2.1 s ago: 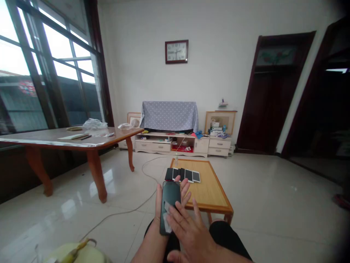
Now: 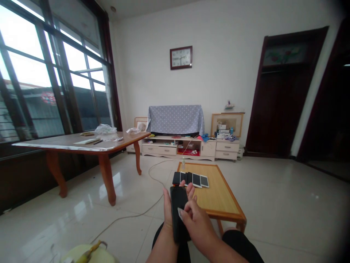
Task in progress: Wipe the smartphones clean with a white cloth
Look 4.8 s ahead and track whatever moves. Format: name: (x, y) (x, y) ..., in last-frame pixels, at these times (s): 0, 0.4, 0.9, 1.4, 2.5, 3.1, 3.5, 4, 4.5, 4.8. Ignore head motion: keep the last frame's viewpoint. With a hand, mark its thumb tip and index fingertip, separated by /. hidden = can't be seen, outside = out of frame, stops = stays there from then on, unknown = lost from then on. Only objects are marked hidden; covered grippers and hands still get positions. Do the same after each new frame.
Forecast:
black smartphone: (179, 210) (177, 212) (178, 212) (180, 214) (183, 211) (182, 214) (184, 200) (181, 209) (182, 218) (184, 216)
small white cloth: (181, 213) (176, 209) (179, 206) (183, 200) (186, 188) (181, 187) (174, 206) (170, 231) (180, 204) (186, 193)
left hand: (167, 190)/(184, 183) (164, 190)/(181, 182) (165, 190)/(181, 182) (166, 189)/(182, 182) (171, 185)/(188, 179) (174, 185)/(193, 181) (173, 185)/(191, 181) (171, 188)/(188, 182) (173, 189)/(190, 183) (175, 189)/(193, 185)
right hand: (184, 213)/(186, 217) (179, 211)/(180, 217) (183, 212)/(178, 211) (184, 206)/(183, 209) (186, 195)/(185, 197) (183, 193)/(182, 194) (179, 209)/(177, 210) (176, 236)/(174, 237) (183, 210)/(182, 210) (189, 199)/(187, 199)

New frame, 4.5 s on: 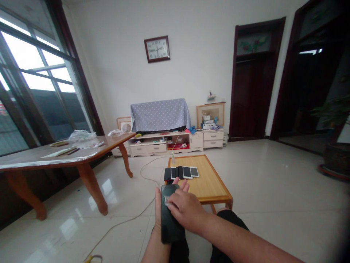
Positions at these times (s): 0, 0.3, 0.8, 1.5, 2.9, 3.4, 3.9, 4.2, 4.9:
black smartphone: (171, 214) (173, 212) (171, 206) (175, 198) (185, 180) (187, 178) (199, 160) (201, 160) (202, 161)
small white cloth: (167, 201) (173, 189) (179, 208) (190, 209) hidden hidden hidden hidden hidden
left hand: (159, 187)/(176, 178) (161, 187)/(179, 179) (161, 185)/(173, 176) (164, 178)/(176, 171) (177, 164)/(184, 163) (179, 162)/(184, 161) (180, 164)/(183, 163) (181, 166)/(183, 165) (178, 165)/(181, 164)
right hand: (170, 206)/(169, 207) (175, 195)/(174, 195) (182, 214)/(180, 214) (189, 198)/(190, 205) unknown

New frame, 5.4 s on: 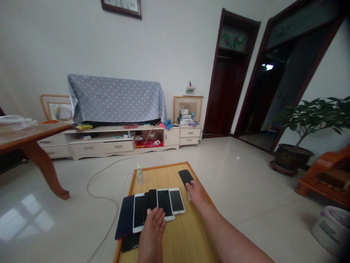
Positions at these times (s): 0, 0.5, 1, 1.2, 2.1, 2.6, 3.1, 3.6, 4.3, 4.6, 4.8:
small white cloth: (189, 195) (185, 215) (183, 216) (182, 220) (185, 222) (182, 245) outside outside outside outside outside
white smartphone: (176, 200) (176, 200) (172, 199) (173, 199) (181, 196) (172, 205) (160, 253) (145, 256) outside outside outside
left hand: (152, 213)/(158, 207) (164, 209)/(168, 205) (163, 209)/(167, 206) (161, 209)/(168, 206) (159, 213)/(173, 209) (160, 214)/(169, 207) outside outside outside outside outside
right hand: (187, 183)/(189, 184) (180, 200)/(183, 205) (179, 201)/(181, 205) (177, 203)/(180, 202) (181, 202)/(180, 207) (177, 217)/(175, 222) outside (195, 257)/(189, 243) outside outside outside

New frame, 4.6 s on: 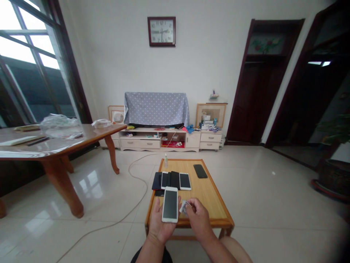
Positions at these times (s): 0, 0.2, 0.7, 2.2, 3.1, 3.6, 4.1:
small white cloth: (184, 207) (178, 223) (175, 260) outside outside outside (195, 249)
white smartphone: (171, 205) (172, 217) (165, 252) outside outside outside (199, 248)
left hand: (160, 198)/(172, 193) (160, 207)/(177, 203) (153, 226)/(172, 215) (126, 259)/(157, 240) (137, 248)/(167, 240) (148, 244)/(179, 239) (199, 224)/(214, 225)
right hand: (186, 204)/(186, 206) (180, 215)/(181, 214) (174, 251)/(174, 258) outside outside outside outside/(191, 255)

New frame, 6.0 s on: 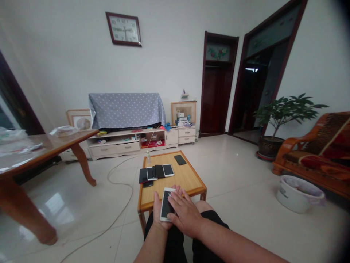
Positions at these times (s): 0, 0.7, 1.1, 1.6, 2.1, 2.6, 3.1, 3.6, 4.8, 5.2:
white smartphone: (168, 205) (170, 199) (172, 204) (174, 204) (175, 207) (175, 205) (172, 203) (172, 199) (168, 180) (168, 179)
left hand: (160, 191)/(176, 187) (159, 189)/(175, 182) (162, 192)/(179, 187) (164, 191)/(180, 189) (166, 190)/(184, 188) (164, 191)/(182, 188) (161, 192)/(178, 187) (161, 189)/(177, 182) (158, 172)/(172, 165) (159, 171)/(172, 165)
right hand: (168, 221)/(168, 201) (169, 219)/(165, 200) (169, 228)/(166, 203) (169, 226)/(167, 203) (173, 215)/(171, 195) (173, 228)/(170, 201) (173, 241)/(168, 210) (174, 214)/(171, 197) (174, 179)/(174, 178) (173, 177)/(173, 178)

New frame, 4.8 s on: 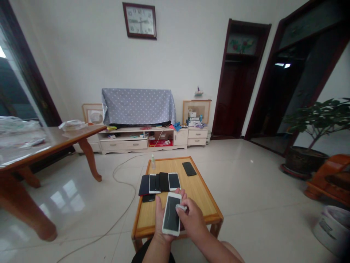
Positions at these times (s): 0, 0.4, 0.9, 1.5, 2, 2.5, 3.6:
small white cloth: (180, 208) (179, 205) (179, 195) (170, 212) (168, 210) (166, 218) (172, 215)
white smartphone: (172, 214) (173, 209) (174, 209) (172, 205) (173, 206) (169, 205) (166, 207)
left hand: (160, 196)/(180, 190) (161, 193)/(179, 187) (163, 191)/(180, 186) (160, 192)/(179, 187) (162, 192)/(180, 186) (171, 193)/(178, 189) (152, 194)/(170, 184)
right hand: (180, 211)/(181, 210) (179, 207)/(180, 209) (177, 201)/(177, 202) (170, 213)/(170, 213) (169, 208)/(169, 208) (167, 221)/(165, 222) (171, 216)/(175, 219)

